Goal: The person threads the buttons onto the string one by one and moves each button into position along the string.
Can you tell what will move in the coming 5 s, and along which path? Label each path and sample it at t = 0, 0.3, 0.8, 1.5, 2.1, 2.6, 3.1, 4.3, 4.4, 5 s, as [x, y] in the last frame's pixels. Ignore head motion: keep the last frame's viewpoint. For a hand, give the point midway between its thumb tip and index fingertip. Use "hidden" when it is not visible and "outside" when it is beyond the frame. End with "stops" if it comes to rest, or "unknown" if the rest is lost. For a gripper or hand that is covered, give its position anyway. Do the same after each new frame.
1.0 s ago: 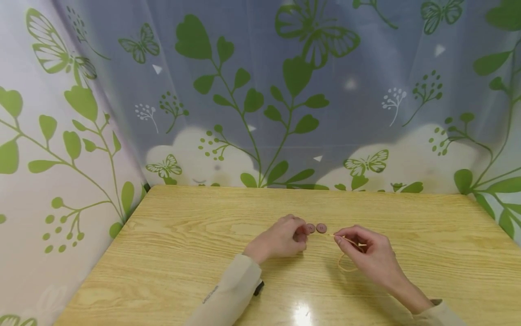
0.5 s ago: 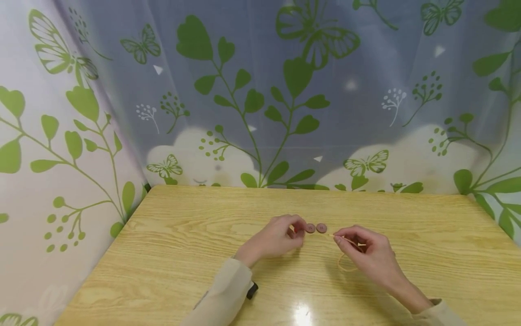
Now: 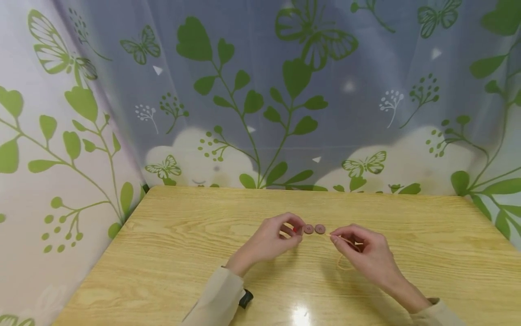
yellow string: [344, 258] [343, 258] [340, 242] [336, 243] [334, 244] [334, 244] [335, 244] [333, 244] stops
brown button: [301, 231] [304, 231] [311, 232] [314, 237] [317, 239] [318, 238] [318, 239] [315, 241] stops
left hand: [301, 229] [304, 228] [309, 231] [314, 234] [317, 234] [314, 235] [314, 233] [311, 238] stops
right hand: [330, 233] [327, 234] [324, 235] [320, 236] [319, 238] [319, 237] [321, 236] [319, 239] stops

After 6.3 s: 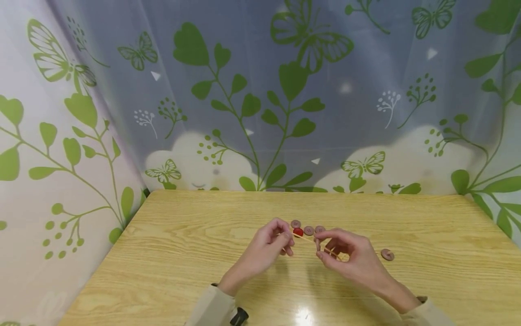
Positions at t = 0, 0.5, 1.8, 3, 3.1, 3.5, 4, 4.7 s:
yellow string: [324, 248] [315, 242] [315, 238] stops
brown button: [317, 245] [320, 246] [330, 246] [342, 246] [343, 246] [346, 247] [349, 248] [354, 249]
left hand: [290, 231] [282, 227] [265, 221] [257, 218] stops
right hand: [315, 243] [316, 243] [326, 242] [336, 242] [337, 242] [340, 242] [343, 243] [348, 244]

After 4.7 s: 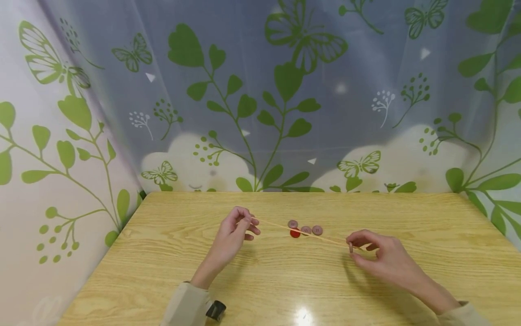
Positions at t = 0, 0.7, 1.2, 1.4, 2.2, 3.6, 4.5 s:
yellow string: [313, 235] [313, 236] [313, 236] [313, 236] [321, 248] [301, 249] [300, 248]
brown button: [351, 248] [355, 250] [361, 252] [362, 252] [355, 256] hidden hidden
left hand: [252, 217] [250, 215] [246, 214] [247, 214] [265, 222] [291, 230] [291, 231]
right hand: [345, 244] [348, 245] [352, 248] [354, 249] [352, 250] [304, 234] [298, 234]

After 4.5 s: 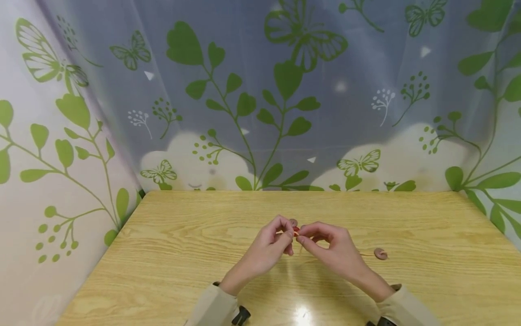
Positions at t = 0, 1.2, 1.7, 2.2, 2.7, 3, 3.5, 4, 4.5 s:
yellow string: [300, 247] [319, 240] [328, 240] [337, 261] stops
right hand: [298, 233] [302, 234] [311, 234] [316, 233] [319, 232] stops

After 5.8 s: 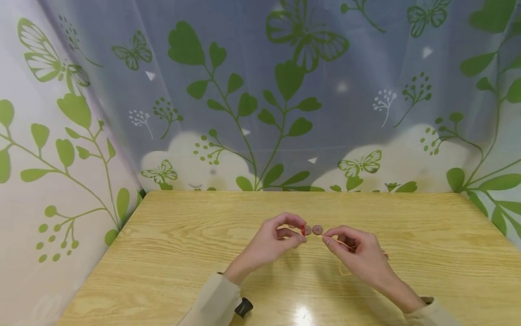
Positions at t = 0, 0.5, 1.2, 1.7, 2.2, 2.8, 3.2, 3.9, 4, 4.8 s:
yellow string: [340, 263] [336, 244] [333, 246] [334, 246] [334, 246] [332, 246] [332, 245] [325, 247] [325, 247] [312, 240]
red button: [304, 231] [311, 236] [314, 239] [314, 241] [316, 241] [313, 240] [314, 241] [316, 242] stops
left hand: [302, 228] [309, 233] [311, 237] [312, 233] [311, 236] [309, 236] [310, 238] [300, 233] [298, 231] [286, 225]

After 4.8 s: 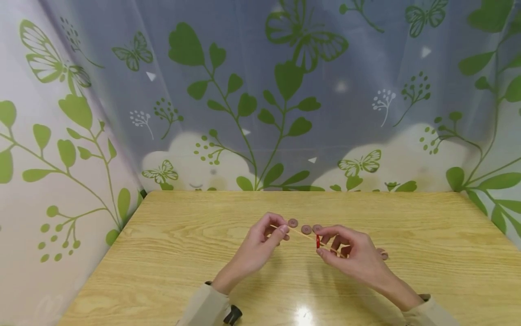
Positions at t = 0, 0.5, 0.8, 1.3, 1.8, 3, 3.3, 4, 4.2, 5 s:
red button: [318, 242] [319, 243] [320, 243] [322, 244] [323, 247] [336, 253] [339, 254] [340, 254] [341, 254] [333, 255]
left hand: [286, 224] [281, 221] [280, 220] [275, 216] [272, 215] [264, 212] stops
right hand: [315, 239] [316, 241] [317, 241] [319, 243] [318, 244] [331, 250] [334, 250] stops

